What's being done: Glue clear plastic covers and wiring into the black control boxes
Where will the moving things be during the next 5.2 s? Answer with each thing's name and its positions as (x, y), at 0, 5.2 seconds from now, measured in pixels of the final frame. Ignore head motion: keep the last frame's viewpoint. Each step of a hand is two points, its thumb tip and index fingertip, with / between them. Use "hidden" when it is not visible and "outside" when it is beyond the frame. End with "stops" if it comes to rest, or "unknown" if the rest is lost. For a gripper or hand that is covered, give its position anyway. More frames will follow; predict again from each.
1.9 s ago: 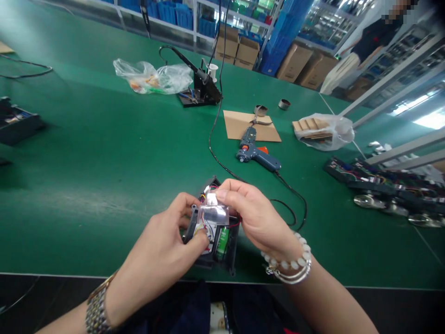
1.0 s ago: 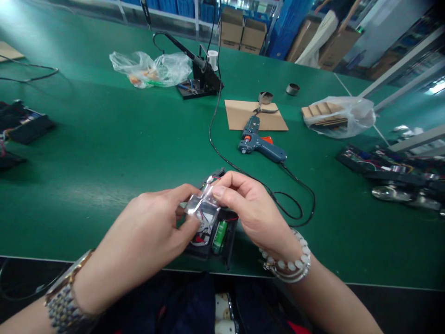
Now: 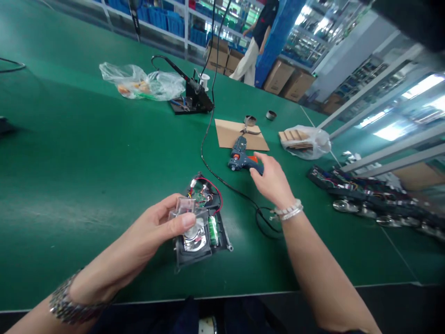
black control box with wiring: (202, 227) (190, 222)
blue hot glue gun: (243, 159) (314, 244)
left hand: (201, 213)/(200, 212) (186, 218)/(188, 205)
right hand: (248, 169)/(249, 156) (282, 243)/(274, 220)

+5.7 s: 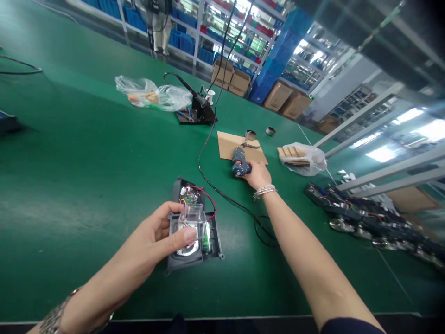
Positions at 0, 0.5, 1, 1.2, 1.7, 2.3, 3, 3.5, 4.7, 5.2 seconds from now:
black control box with wiring: (195, 230) (186, 229) (180, 238) (178, 239) (176, 240) (182, 244) (188, 245) (189, 243) (196, 240) (196, 241)
clear plastic cover: (191, 224) (189, 225) (185, 232) (181, 237) (182, 241) (181, 246) (190, 249) (192, 247) (200, 217) (204, 222)
left hand: (199, 225)/(193, 215) (197, 239)/(190, 215) (173, 239)/(184, 217) (171, 274)/(181, 217) (177, 267)/(173, 224) (185, 269)/(182, 228) (196, 267)/(187, 228) (202, 268)/(188, 230) (203, 205)/(197, 219) (190, 208)/(195, 222)
right hand: (241, 171)/(246, 166) (185, 225)/(190, 217) (183, 238)/(187, 228) (184, 247)/(186, 233) (191, 259)/(183, 245) (187, 266)/(183, 252) (200, 207)/(188, 217) (209, 212)/(195, 208) (211, 246)/(200, 231) (210, 239)/(192, 230)

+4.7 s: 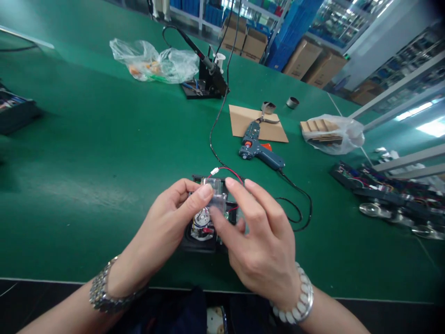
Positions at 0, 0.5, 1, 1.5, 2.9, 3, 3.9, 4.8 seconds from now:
black control box with wiring: (209, 221) (209, 222) (208, 222) (211, 222) (215, 220) (214, 222) (196, 228) (197, 229)
clear plastic cover: (213, 197) (218, 202) (220, 200) (219, 201) (211, 204) (209, 205) (199, 231) (200, 235)
left hand: (216, 183)/(209, 200) (200, 187)/(208, 202) (214, 216)/(208, 196) (210, 214)/(211, 195) (212, 199)/(211, 195) (212, 200)/(212, 196) (205, 268)/(199, 204) (204, 267)/(196, 211)
right hand: (226, 228)/(213, 212) (225, 221)/(205, 211) (232, 220)/(211, 211) (233, 219)/(213, 214) (213, 201)/(214, 197) (212, 204)/(212, 199) (210, 245)/(199, 235) (213, 250)/(200, 242)

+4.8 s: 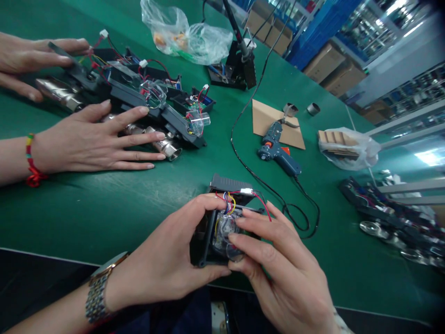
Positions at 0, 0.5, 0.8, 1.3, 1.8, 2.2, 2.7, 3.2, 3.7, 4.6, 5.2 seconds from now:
black control box with wiring: (227, 227) (228, 233) (237, 233) (241, 243) (239, 240) (242, 239) (241, 242) (242, 237) (243, 233) (240, 238) (239, 230)
clear plastic cover: (230, 235) (230, 244) (232, 247) (233, 249) (233, 250) (234, 250) (234, 251) (234, 247) (232, 242) (236, 260) (233, 246)
left hand: (232, 268)/(229, 209) (226, 258)/(212, 209) (230, 241)/(229, 211) (237, 237)/(230, 211) (235, 237)/(231, 214) (236, 236)/(228, 216) (237, 238)/(227, 221) (238, 235)/(229, 217) (221, 216)/(226, 206) (243, 249)/(225, 225) (240, 237)/(226, 222)
right hand: (243, 252)/(233, 243) (244, 259)/(233, 251) (241, 261)/(233, 256) (249, 213)/(240, 219) (246, 223)/(235, 224) (249, 207)/(239, 211) (237, 207)/(230, 211) (248, 193)/(232, 201) (268, 221)/(264, 203) (240, 238)/(237, 214) (234, 227)/(237, 221)

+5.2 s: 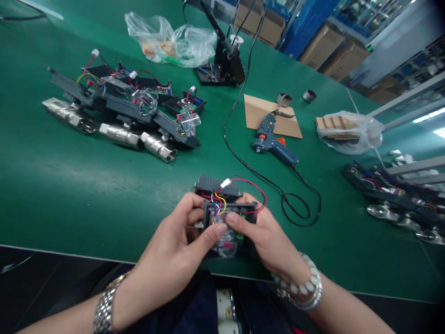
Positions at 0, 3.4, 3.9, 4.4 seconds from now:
black control box with wiring: (226, 218) hidden (361, 189) (361, 189)
black control box with wiring: hidden (46, 216) (201, 196) (245, 195)
right hand: (224, 216)/(228, 212) (38, 248)/(30, 199) (221, 219)/(211, 200) (270, 224)/(265, 212)

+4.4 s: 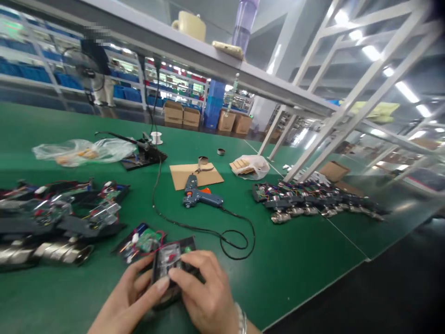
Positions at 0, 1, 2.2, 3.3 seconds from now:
black control box with wiring: (163, 263) (158, 281) (160, 283) (148, 285)
clear plastic cover: (169, 261) (156, 291) (163, 271) (164, 294)
left hand: (162, 273)/(153, 255) (170, 318)/(163, 261) (166, 270)/(175, 263) (162, 314)/(167, 278)
right hand: (187, 281)/(172, 273) (160, 296)/(163, 287) (185, 234)/(178, 235) (155, 255)/(153, 257)

